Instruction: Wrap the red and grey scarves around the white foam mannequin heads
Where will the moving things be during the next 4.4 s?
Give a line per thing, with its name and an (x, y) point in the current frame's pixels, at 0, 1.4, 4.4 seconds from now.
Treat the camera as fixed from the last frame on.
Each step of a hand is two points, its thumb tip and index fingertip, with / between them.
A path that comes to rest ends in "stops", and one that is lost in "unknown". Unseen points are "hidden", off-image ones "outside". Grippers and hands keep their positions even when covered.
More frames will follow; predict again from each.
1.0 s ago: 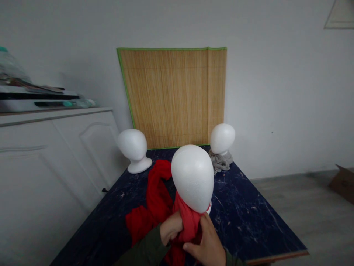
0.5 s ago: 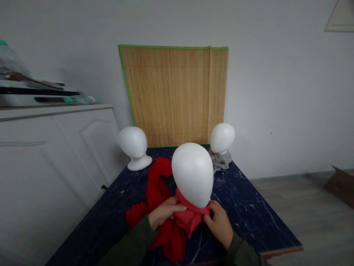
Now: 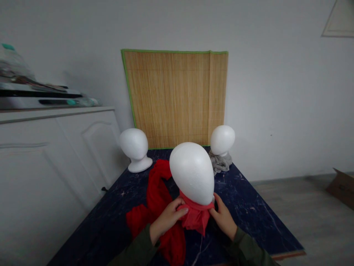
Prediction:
white foam mannequin head: (192, 175) (237, 160) (237, 160)
coral pink scarf: (196, 214) (228, 183) (228, 183)
long red scarf: (157, 203) (160, 209) (182, 195)
left hand: (189, 208)/(188, 209) (159, 190)/(152, 188) (146, 161)/(133, 162)
right hand: (209, 206)/(210, 193) (218, 204)/(221, 198) (186, 199)/(183, 192)

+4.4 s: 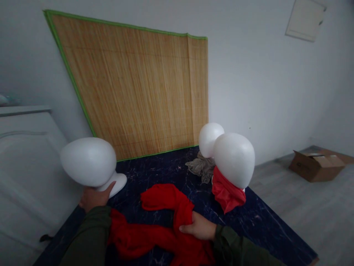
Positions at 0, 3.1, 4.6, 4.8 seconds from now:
long red scarf: (174, 225) outside outside outside
white foam mannequin head: (93, 166) (147, 217) stops
right hand: (181, 231)/(175, 220) (306, 232)/(288, 229) (272, 263)/(250, 251) (269, 245)/(252, 236)

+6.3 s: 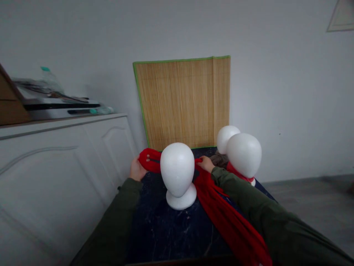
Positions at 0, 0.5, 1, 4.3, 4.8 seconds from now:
long red scarf: (211, 192) (212, 190) (180, 211) hidden hidden
left hand: (142, 156)/(146, 153) (157, 200)/(158, 194) unknown
right hand: (198, 162)/(199, 159) (219, 201)/(218, 190) (186, 209)/(184, 209) unknown

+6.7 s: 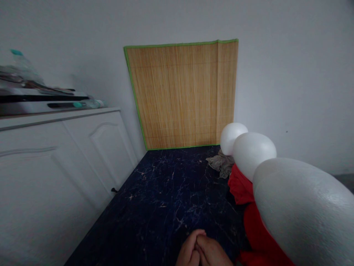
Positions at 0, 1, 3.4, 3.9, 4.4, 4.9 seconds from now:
long red scarf: (260, 239) (260, 239) (204, 232) (192, 216) (187, 211) (190, 213)
white foam mannequin head: (307, 214) (307, 214) (203, 169) (189, 166) stops
left hand: (195, 254)/(204, 233) (195, 254)/(204, 233) (205, 200)/(198, 184) (188, 190)/(178, 177) (166, 191)/(168, 187) (190, 193)/(179, 181)
right hand: (197, 247)/(194, 253) (197, 249)/(194, 254) (217, 186)/(211, 180) (199, 184)/(199, 177) (209, 190)/(206, 179) (211, 190)/(206, 179)

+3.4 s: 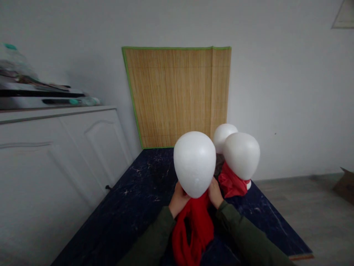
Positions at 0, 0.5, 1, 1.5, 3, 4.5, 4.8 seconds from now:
long red scarf: (194, 223) (184, 210) (179, 206) (182, 207) (176, 197) (179, 205) (181, 209)
white foam mannequin head: (195, 166) (183, 164) (182, 165) (181, 164) (138, 149) (144, 148) (144, 148)
left hand: (196, 193)/(190, 180) (180, 186)/(172, 174) (160, 187)/(162, 184) (182, 189)/(172, 177) (153, 163)/(142, 162) (176, 184)/(176, 180) (179, 186)/(187, 194)
right hand: (207, 181)/(203, 176) (191, 180)/(192, 174) (201, 186)/(198, 176) (203, 186)/(198, 176) (201, 183)/(198, 178) (200, 182)/(198, 172) (195, 182)/(191, 174)

